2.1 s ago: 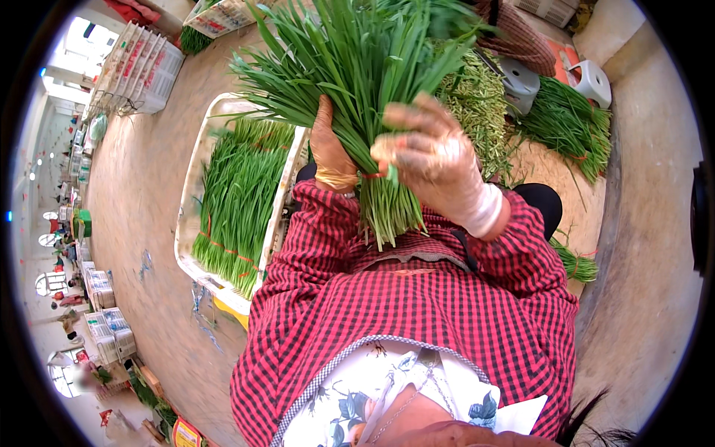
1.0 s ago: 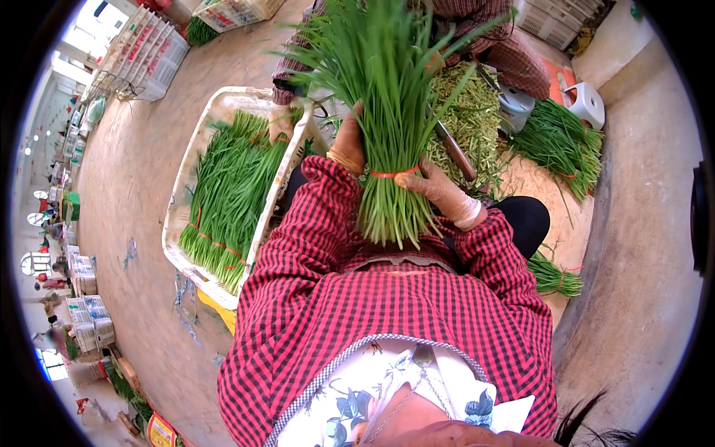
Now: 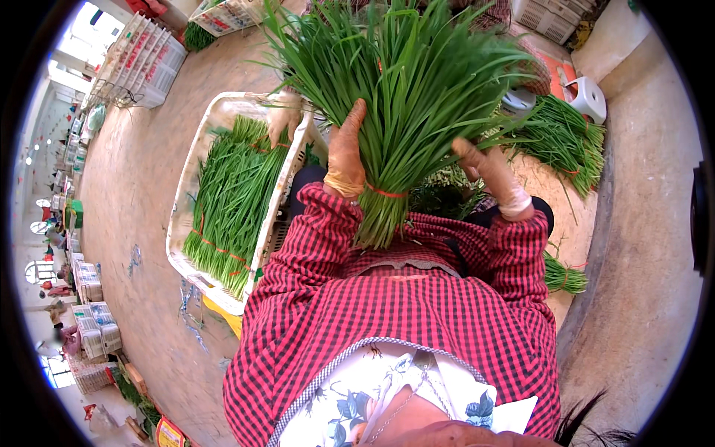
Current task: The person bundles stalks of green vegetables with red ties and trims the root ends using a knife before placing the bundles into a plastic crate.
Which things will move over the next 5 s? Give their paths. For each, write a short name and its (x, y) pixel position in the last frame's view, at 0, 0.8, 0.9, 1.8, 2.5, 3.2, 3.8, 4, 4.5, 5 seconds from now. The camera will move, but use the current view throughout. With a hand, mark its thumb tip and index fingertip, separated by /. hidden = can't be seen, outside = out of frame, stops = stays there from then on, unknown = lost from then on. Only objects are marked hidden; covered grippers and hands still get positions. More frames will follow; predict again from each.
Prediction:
tied bundle of green chives: (393, 132) (392, 124) (394, 125) (386, 128) (350, 83) (445, 146) (386, 174) (371, 176) (361, 179) (372, 172)
left hand: (357, 104)/(366, 98) (353, 107)/(361, 98) (351, 107)/(361, 98) (345, 110)/(351, 99) (322, 91)/(341, 70) (459, 133)/(421, 59) (314, 111)/(384, 86) (295, 122)/(363, 90) (289, 125)/(335, 94) (311, 124)/(347, 92)
right hand: (456, 144)/(455, 142) (434, 122)/(430, 135) (443, 129)/(438, 142) (477, 109)/(479, 100) (449, 163)/(463, 117) (445, 138)/(440, 104) (399, 192)/(394, 138) (385, 188)/(383, 141) (358, 94)/(360, 79) (385, 65)/(385, 69)

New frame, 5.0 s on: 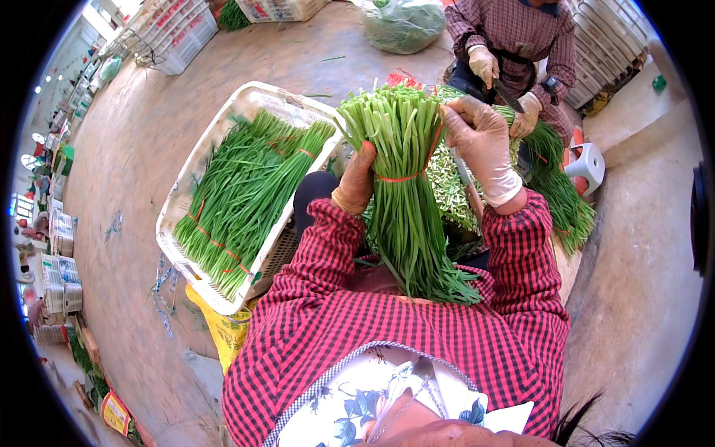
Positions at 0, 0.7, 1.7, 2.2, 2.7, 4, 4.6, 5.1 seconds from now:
tied bundle of green chives: (404, 201) (379, 205) (391, 181) (366, 165) (133, 146) (257, 191) (267, 188) (254, 190)
left hand: (363, 144)/(392, 121) (321, 126)/(373, 109) (389, 154)/(385, 142) (336, 131)/(356, 114) (149, 138)/(128, 112) (245, 220)/(235, 191) (260, 228)/(237, 200) (213, 203)/(211, 202)
right hand: (442, 110)/(439, 112) (501, 119)/(504, 80) (390, 216)/(402, 168) (408, 180)/(415, 135) (438, 186)/(434, 182) (271, 152)/(292, 155) (293, 133)/(288, 126) (504, 183)/(501, 185)

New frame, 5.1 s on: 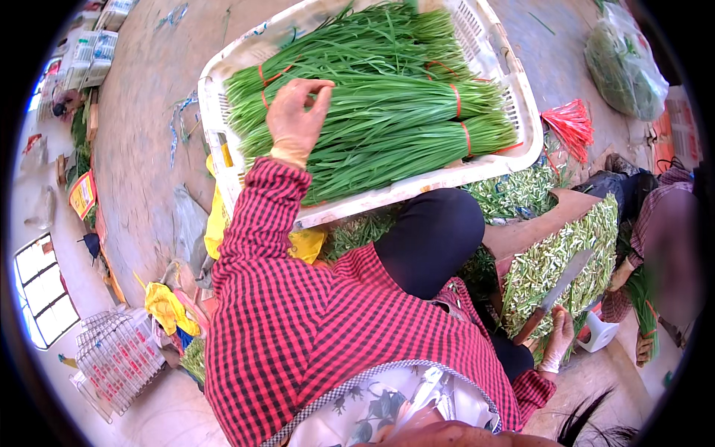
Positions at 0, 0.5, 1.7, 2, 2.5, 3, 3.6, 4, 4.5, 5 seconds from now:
left hand: (330, 95)/(328, 90) (354, 142)/(342, 136) (364, 143)/(351, 136) (326, 115)/(320, 109) (299, 121)/(294, 114) (332, 154)/(330, 139) (357, 134)/(349, 129) (358, 136)/(352, 132) (287, 145)/(285, 148) (407, 265)/(409, 261)
right hand: (562, 312)/(559, 306) (479, 155)/(471, 139) (381, 101)/(382, 95) (394, 87)/(395, 88) (558, 242)/(567, 223) (540, 262)/(544, 247) (531, 264)/(536, 250) (529, 261)/(533, 246) (535, 270)/(540, 257) (551, 295)/(559, 286)

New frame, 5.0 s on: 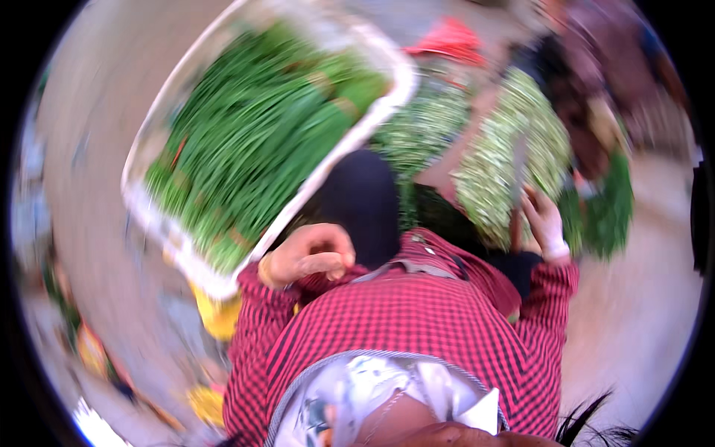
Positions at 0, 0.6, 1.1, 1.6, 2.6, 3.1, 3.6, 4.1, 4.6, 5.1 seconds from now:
tied bundle of green chives: hidden (549, 217) (549, 217) (544, 224) (513, 261) stops
tied bundle of green chives: hidden (566, 218) (566, 218) (566, 218) (566, 218) (564, 214) (592, 262) (586, 256) (601, 248) (503, 199)
knife with wooden handle: (518, 190) (518, 190) (518, 190) (518, 190) (518, 190) (518, 190) (518, 190) (508, 178) (500, 168) (518, 198)
left hand: (339, 259)/(342, 254) (420, 191)/(421, 162) (403, 151)/(386, 145) (351, 142)/(343, 150) (405, 160)/(397, 161) (420, 157)/(407, 168) (434, 114)/(425, 101) (660, 194)/(637, 119) (562, 209)/(593, 157) (488, 193)/(507, 132)
right hand: (524, 202)/(527, 189) (464, 296)/(461, 297) (506, 239)/(503, 240) (534, 212)/(524, 226) (538, 219)/(529, 226) (547, 214)/(542, 220) (550, 265)/(559, 256) (543, 276)/(577, 237) (487, 194)/(493, 188) (499, 225)/(499, 218)

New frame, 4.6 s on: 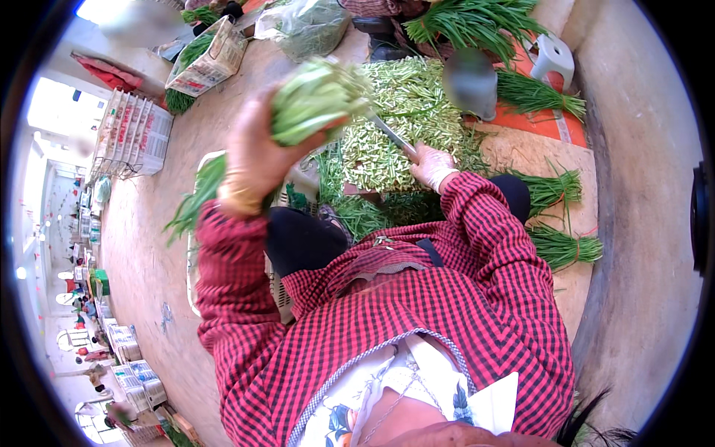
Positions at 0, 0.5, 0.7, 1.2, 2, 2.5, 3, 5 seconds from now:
tied bundle of green chives: (274, 134) (322, 170) (321, 168) (324, 164) (333, 159) (336, 161) (342, 133) (322, 168)
knife with wooden handle: (397, 139) (424, 143) (422, 141) (415, 138) (401, 127) (415, 144) (412, 148) (361, 169)
left hand: (316, 135)/(285, 90) (392, 166)/(361, 114) (397, 166)/(370, 117) (400, 164)/(380, 144) (398, 163)/(384, 144) (400, 163)/(382, 141) (375, 154)/(369, 104) (308, 148)/(317, 137)
right hand: (409, 166)/(417, 156) (433, 179)/(437, 173) (432, 178)/(438, 169) (439, 183)/(446, 175) (418, 158)/(427, 159) (422, 174)/(432, 172) (409, 141)/(418, 149) (432, 143)/(438, 105)

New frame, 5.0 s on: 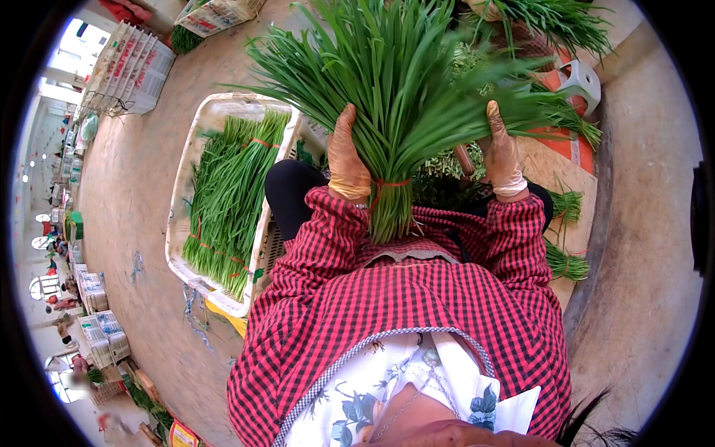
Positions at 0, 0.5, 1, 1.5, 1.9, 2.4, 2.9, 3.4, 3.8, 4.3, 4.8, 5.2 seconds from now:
tied bundle of green chives: (391, 129) (394, 127) (383, 114) (380, 135) (378, 136) (375, 129) (392, 113) (388, 129) (397, 120) (391, 131) stops
left hand: (349, 104)/(358, 95) (331, 134)/(342, 137) (363, 101)/(368, 95) (331, 111)/(350, 102) (330, 117)/(347, 106) (331, 109)/(349, 99) (360, 83)/(371, 76) (359, 110)/(389, 113) (370, 93)/(378, 91) unknown
right hand: (474, 132)/(488, 97) (396, 154)/(393, 143) (386, 122)/(405, 83) (475, 104)/(467, 101) (484, 105)/(470, 98) (469, 107)/(463, 98) (389, 173)/(400, 145) (410, 168)/(388, 156) (431, 89)/(435, 79) (462, 101)/(456, 97) stops

